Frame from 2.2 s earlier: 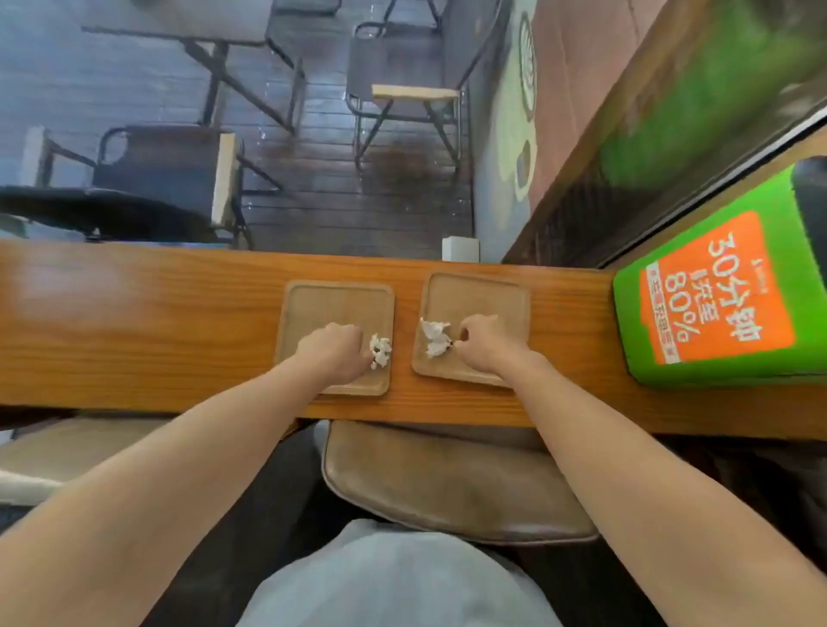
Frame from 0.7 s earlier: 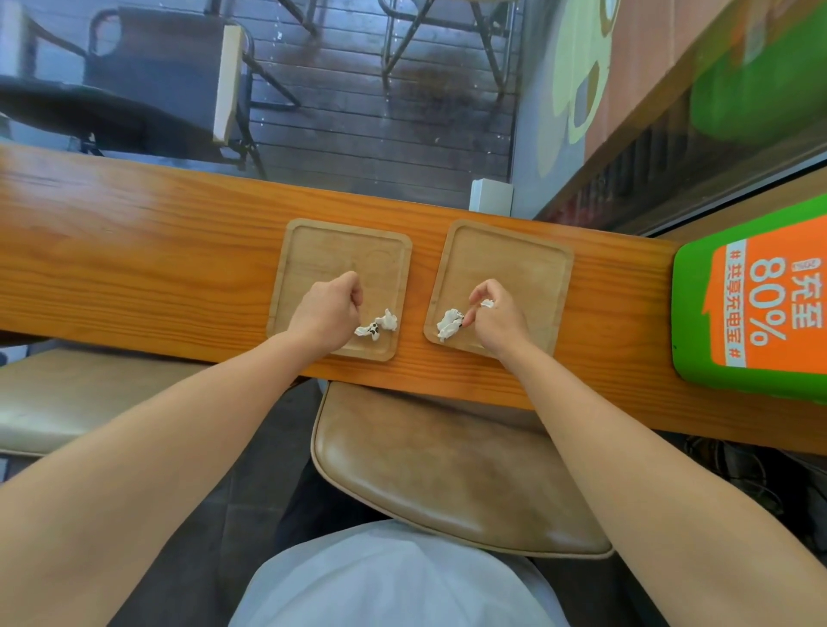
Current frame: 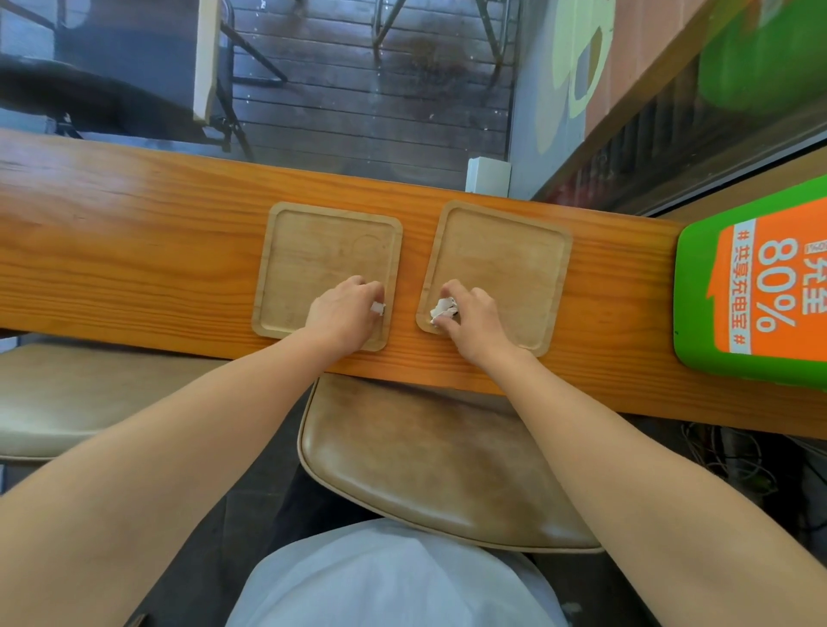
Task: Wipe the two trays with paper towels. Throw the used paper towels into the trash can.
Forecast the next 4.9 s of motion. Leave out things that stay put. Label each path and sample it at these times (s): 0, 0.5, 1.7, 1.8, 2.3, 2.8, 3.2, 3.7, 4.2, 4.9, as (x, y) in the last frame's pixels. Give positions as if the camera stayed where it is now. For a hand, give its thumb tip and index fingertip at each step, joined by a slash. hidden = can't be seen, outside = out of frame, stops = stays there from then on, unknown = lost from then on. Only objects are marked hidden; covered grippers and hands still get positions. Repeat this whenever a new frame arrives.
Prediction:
crumpled white paper towel: (377, 309) (353, 323) hidden hidden hidden hidden hidden hidden hidden hidden
crumpled white paper towel: (443, 309) (471, 321) (504, 387) (494, 386) hidden hidden hidden hidden hidden hidden
left hand: (377, 304)/(380, 297) (313, 274)/(318, 288) (354, 339)/(348, 352) (353, 339)/(351, 355) (395, 347)/(366, 354) (440, 498)/(395, 501) outside/(559, 625) outside (719, 577)/(714, 560) (608, 473)/(607, 454)
right hand: (434, 317)/(442, 301) (476, 299)/(478, 325) (514, 284)/(501, 324) (487, 297)/(480, 322) (465, 330)/(464, 378) (532, 535)/(510, 610) outside outside outside (626, 471)/(610, 474)

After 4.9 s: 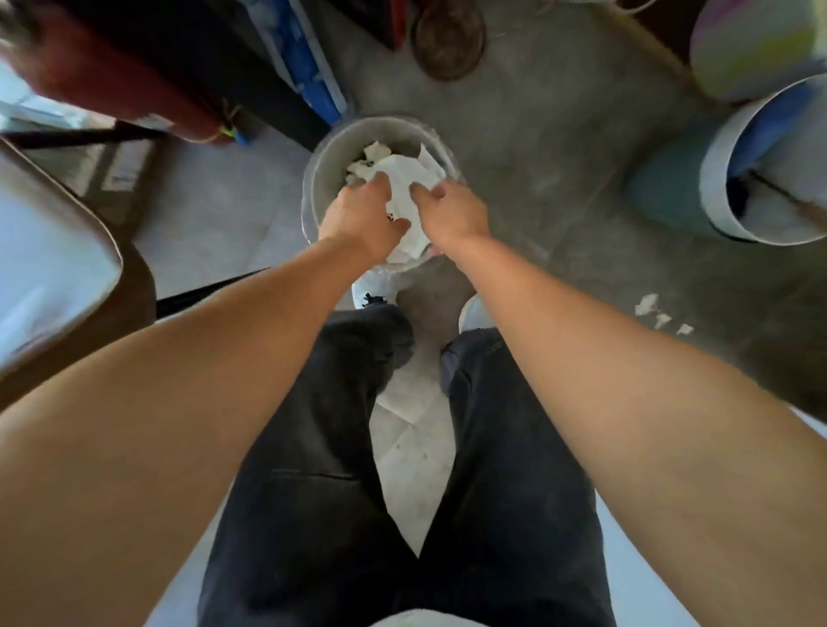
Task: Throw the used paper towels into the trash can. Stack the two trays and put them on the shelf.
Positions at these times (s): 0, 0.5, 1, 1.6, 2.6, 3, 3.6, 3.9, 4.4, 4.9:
left hand: (403, 219)/(386, 196) (308, 310)/(309, 259) unknown
right hand: (415, 186)/(422, 209) (506, 236)/(512, 262) unknown

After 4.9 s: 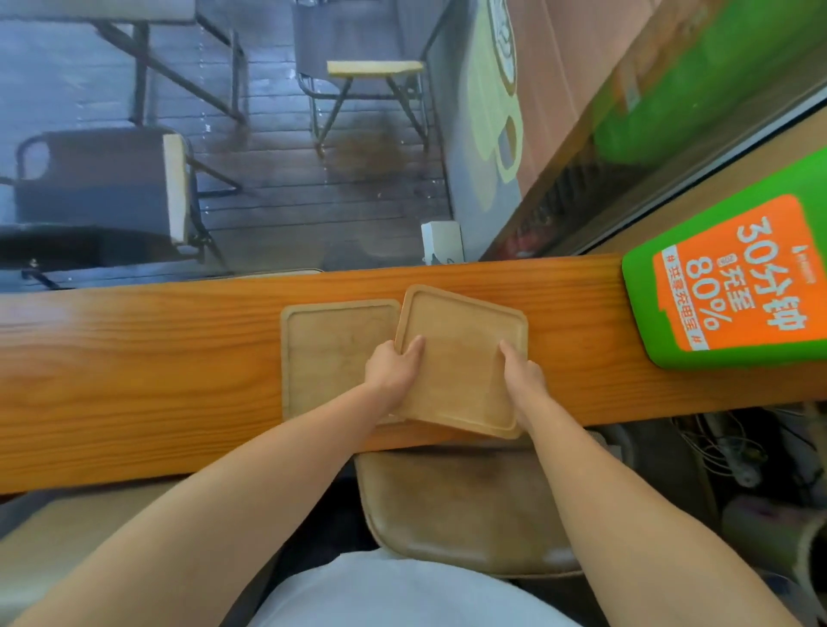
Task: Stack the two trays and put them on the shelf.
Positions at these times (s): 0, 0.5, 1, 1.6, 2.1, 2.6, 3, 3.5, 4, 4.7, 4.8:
square wooden tray: (339, 362) (339, 362) (339, 362) (362, 383) (433, 374) outside outside outside outside outside outside
square wooden tray: (460, 362) (322, 364) (351, 356) (358, 369) (438, 364) outside outside outside outside outside outside
left hand: (420, 331)/(399, 345) (279, 364)/(260, 378) (308, 366)/(281, 361) (317, 356)/(316, 381) (404, 369)/(397, 339) outside outside outside outside outside outside
right hand: (501, 338)/(511, 363) (362, 361)/(393, 354) (386, 360)/(422, 354) (380, 355)/(409, 377) (488, 390)/(478, 384) outside outside outside outside outside outside

